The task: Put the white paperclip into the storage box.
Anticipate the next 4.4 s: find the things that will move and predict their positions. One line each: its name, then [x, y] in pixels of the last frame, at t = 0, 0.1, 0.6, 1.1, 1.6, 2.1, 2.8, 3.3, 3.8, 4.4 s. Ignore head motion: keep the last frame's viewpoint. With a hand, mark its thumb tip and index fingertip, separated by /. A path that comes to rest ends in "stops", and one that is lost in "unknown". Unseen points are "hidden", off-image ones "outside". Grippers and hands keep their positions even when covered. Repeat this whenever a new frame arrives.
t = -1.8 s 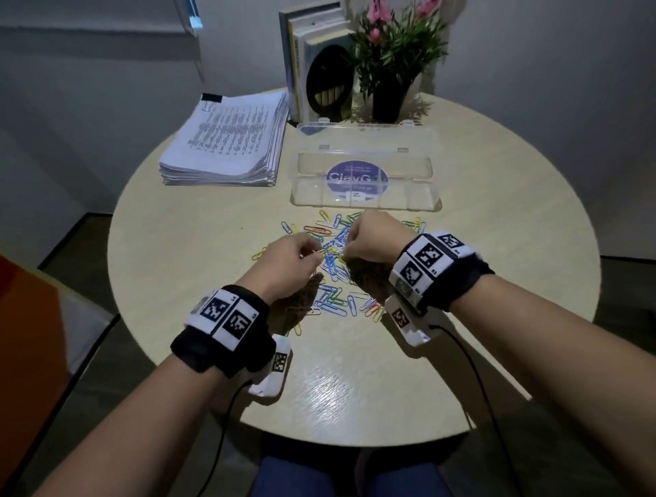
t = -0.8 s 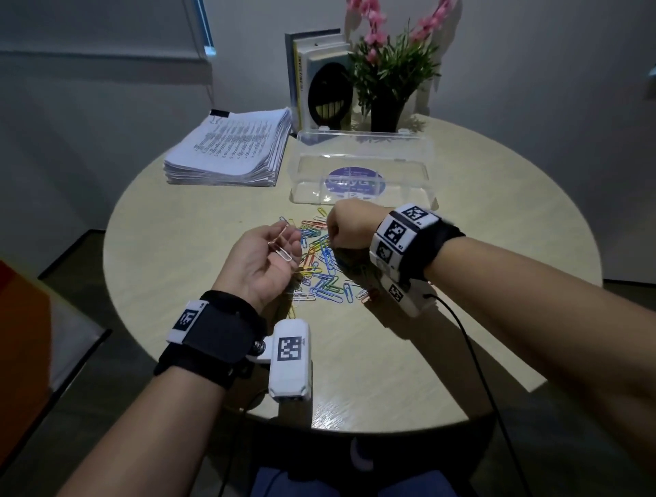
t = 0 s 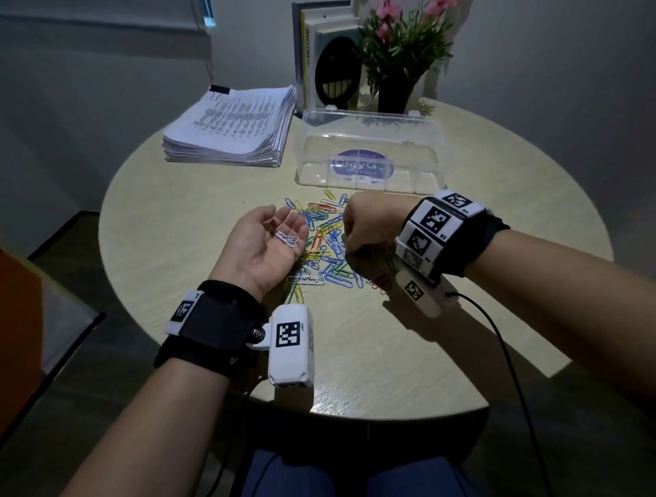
bunch of white paperclips: [287, 239] [283, 242] [267, 255] [267, 260] [316, 263] [332, 269] [331, 262] [325, 254] [302, 261] [297, 263]
left hand: [279, 207]/[293, 208] [274, 212]/[288, 213] [258, 222]/[271, 222] [257, 226]/[273, 225] [300, 236]/[323, 233] [329, 247]/[348, 242] [330, 252]/[340, 227] [327, 248]/[332, 221] [294, 251]/[300, 230] [292, 241]/[303, 231]
right hand: [349, 244]/[354, 239] [350, 235]/[354, 232] [316, 274]/[314, 277] [327, 256]/[326, 253] [355, 225]/[344, 221] [371, 266]/[372, 262] [337, 253]/[339, 258] [337, 257]/[342, 256] [349, 255]/[350, 257] [368, 256]/[362, 256]

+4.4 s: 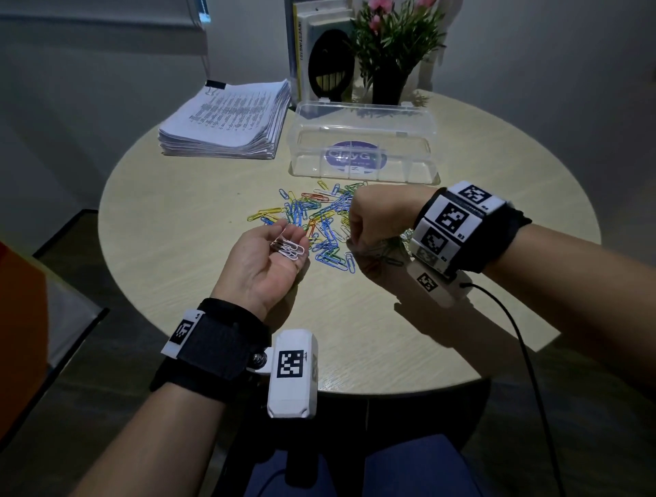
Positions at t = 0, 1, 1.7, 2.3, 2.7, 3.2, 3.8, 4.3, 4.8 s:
bunch of white paperclips: [289, 249] [323, 255] [321, 252] [318, 253] [321, 255] [338, 256] [335, 259] [330, 262] [314, 255]
left hand: [284, 229]/[293, 218] [306, 229]/[333, 223] [304, 224]/[330, 222] [301, 224]/[327, 223] [304, 225]/[330, 224] [325, 235]/[347, 228] [327, 234]/[346, 229] [323, 234]/[339, 232] [307, 227]/[322, 224]
right hand: [358, 242]/[353, 242] [389, 240]/[380, 240] [373, 245]/[373, 245] [371, 254]/[373, 258] [381, 235]/[374, 229] [387, 242]/[382, 243] [402, 247]/[395, 249] [396, 250]/[390, 250] [383, 259]/[386, 258]

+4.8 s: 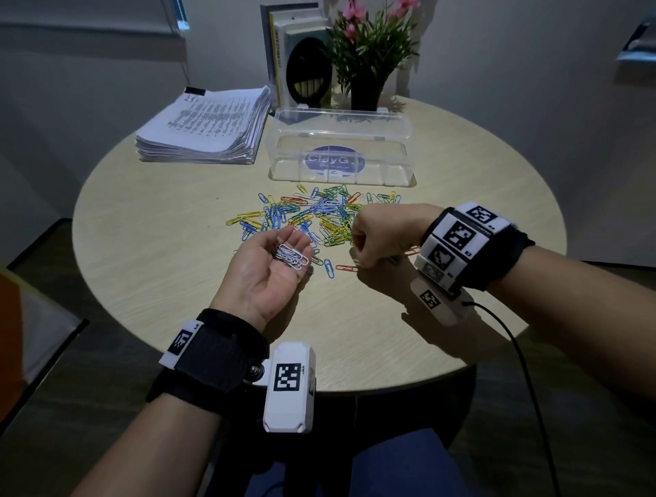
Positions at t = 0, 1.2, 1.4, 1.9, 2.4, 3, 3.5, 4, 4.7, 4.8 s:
bunch of white paperclips: [291, 257] [276, 244] [272, 245] [255, 243] [255, 247] [259, 239] [236, 243] [215, 250] [202, 256] [202, 256]
left hand: [284, 230]/[299, 226] [259, 224]/[283, 214] [258, 224]/[279, 217] [243, 221]/[260, 214] [241, 223]/[259, 219] [247, 214]/[265, 211] [222, 226]/[239, 216] [196, 229]/[218, 221] [186, 235]/[203, 226] [186, 236]/[203, 227]
right hand: [360, 259]/[362, 258] [300, 211]/[299, 213] [321, 228]/[331, 218] [315, 225]/[309, 227] [333, 225]/[334, 224] [310, 225]/[314, 227] [285, 236]/[277, 239] [286, 259]/[285, 257] [244, 236]/[241, 230] [241, 240]/[235, 236]

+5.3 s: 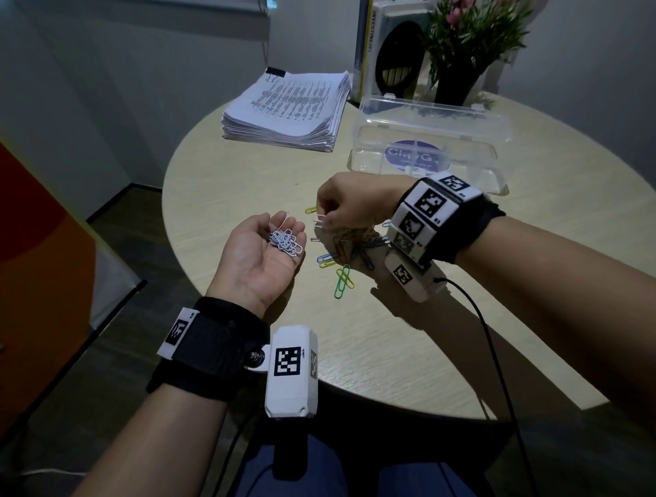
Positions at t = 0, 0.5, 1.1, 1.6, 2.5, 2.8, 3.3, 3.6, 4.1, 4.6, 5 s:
bunch of white paperclips: [285, 242] [305, 233] [307, 232] [344, 232] [365, 229] [377, 227] [374, 226] [376, 225] [387, 227] [388, 230] [406, 235]
left hand: [273, 214]/[292, 211] [285, 211]/[313, 202] [299, 216]/[308, 201] [341, 215]/[352, 203] [365, 204]/[377, 200] [360, 200]/[391, 192] [364, 204]/[388, 199] [368, 202]/[391, 197] [377, 202]/[403, 199] [379, 205]/[406, 202] [397, 211]/[426, 205]
right hand: [326, 218]/[326, 219] [320, 193]/[314, 198] [355, 214]/[355, 212] [424, 194]/[407, 200] [419, 215]/[423, 216] [394, 205]/[383, 201] [428, 212]/[423, 208] [418, 212]/[420, 213] [452, 218]/[453, 222] [445, 221]/[460, 224] [430, 215]/[426, 208]

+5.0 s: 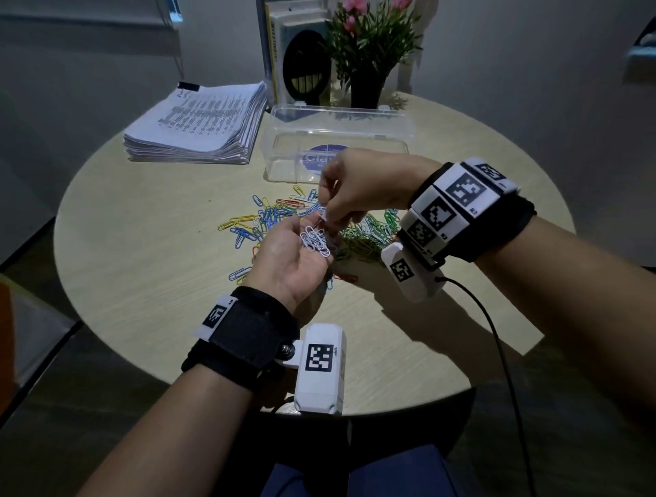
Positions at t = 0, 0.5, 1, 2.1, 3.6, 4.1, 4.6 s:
left hand: [303, 217]/[328, 209] [302, 227]/[327, 221] [300, 226]/[326, 222] [299, 224]/[325, 222] [296, 224]/[318, 219] [295, 224]/[319, 220] [302, 224]/[324, 220]
right hand: [331, 218]/[327, 212] [374, 230]/[375, 223] [375, 225]/[381, 219] [366, 222]/[371, 214] [355, 239]/[361, 227] [349, 238]/[357, 226] [392, 212]/[387, 212]

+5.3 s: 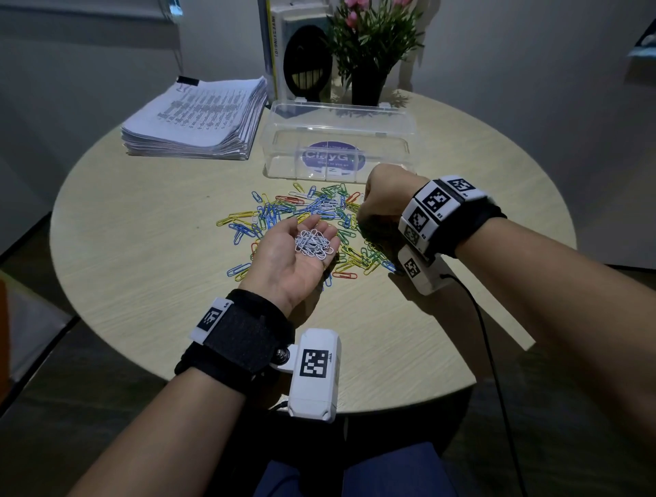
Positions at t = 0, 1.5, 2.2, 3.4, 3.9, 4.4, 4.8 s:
bunch of white paperclips: [313, 243] [316, 245] [319, 251] [343, 240] [332, 242] stops
left hand: [300, 220]/[325, 218] [309, 226]/[329, 218] [312, 231]/[331, 222] [332, 223]/[356, 213] [325, 223]/[346, 216] [319, 224]/[343, 218] [316, 223]/[341, 216]
right hand: [365, 210]/[372, 206] [376, 216]/[377, 213] [395, 231]/[394, 230] [352, 201]/[353, 206] [403, 223]/[405, 219] [399, 233]/[407, 224] [403, 212]/[405, 212]

